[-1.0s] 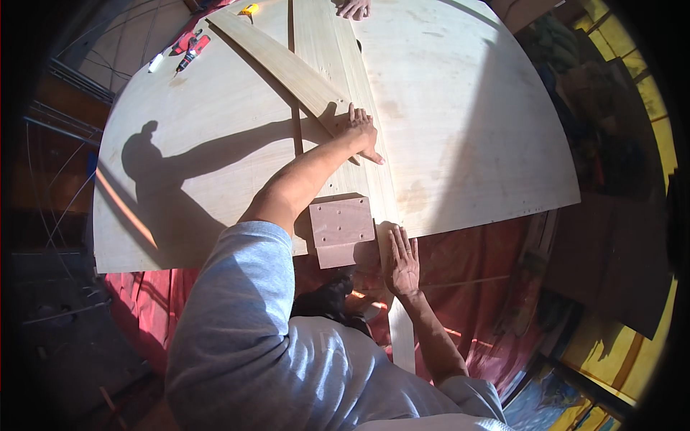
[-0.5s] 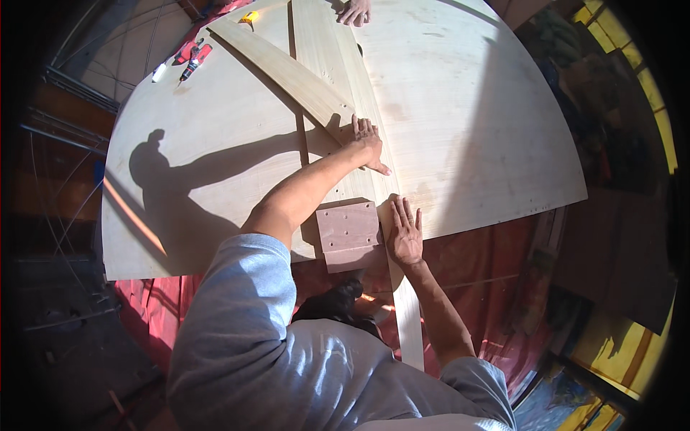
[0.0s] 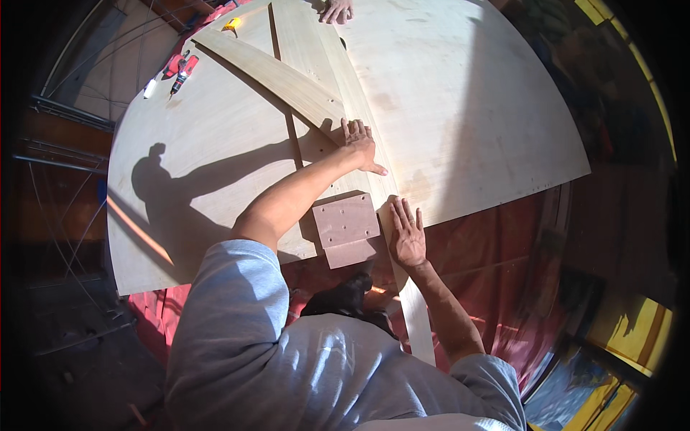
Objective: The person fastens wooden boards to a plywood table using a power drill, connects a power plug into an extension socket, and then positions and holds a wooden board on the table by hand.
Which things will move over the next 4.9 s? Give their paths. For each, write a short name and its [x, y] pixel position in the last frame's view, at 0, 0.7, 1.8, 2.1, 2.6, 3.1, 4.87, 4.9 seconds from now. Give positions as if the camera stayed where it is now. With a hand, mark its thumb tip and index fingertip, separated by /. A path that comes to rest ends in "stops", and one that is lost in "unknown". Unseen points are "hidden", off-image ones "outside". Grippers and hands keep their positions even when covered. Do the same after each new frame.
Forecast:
left hand: [383, 174]/[364, 126] [363, 132]/[349, 92] [369, 153]/[354, 109] [370, 154]/[354, 108] [375, 167]/[359, 120] [373, 145]/[354, 105] [381, 171]/[362, 124] [381, 173]/[363, 125]
right hand: [395, 230]/[395, 204] [398, 241]/[397, 215] [399, 254]/[397, 230] [381, 213]/[386, 188] [389, 228]/[391, 204] [390, 234]/[390, 210] [387, 227]/[387, 203] [387, 229]/[388, 205]

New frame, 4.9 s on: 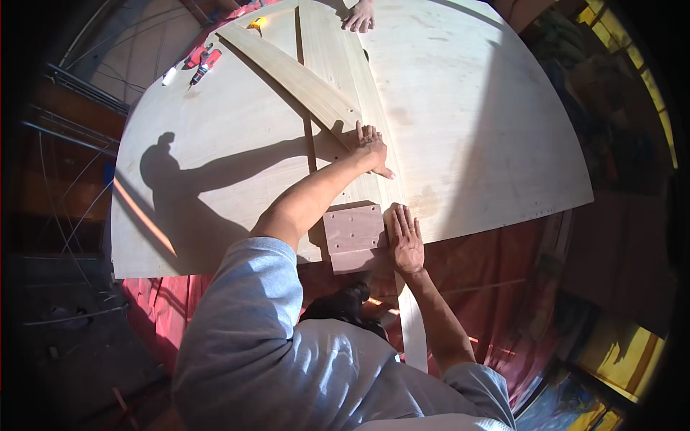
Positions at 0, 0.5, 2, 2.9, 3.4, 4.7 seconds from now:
left hand: [392, 179]/[377, 131] [381, 136]/[369, 96] [386, 165]/[374, 122] [392, 180]/[381, 135] unknown
right hand: [393, 234]/[396, 210] [397, 256]/[399, 231] [399, 282]/[402, 257] [400, 247]/[400, 223] [398, 253]/[399, 229] [401, 273]/[403, 252]

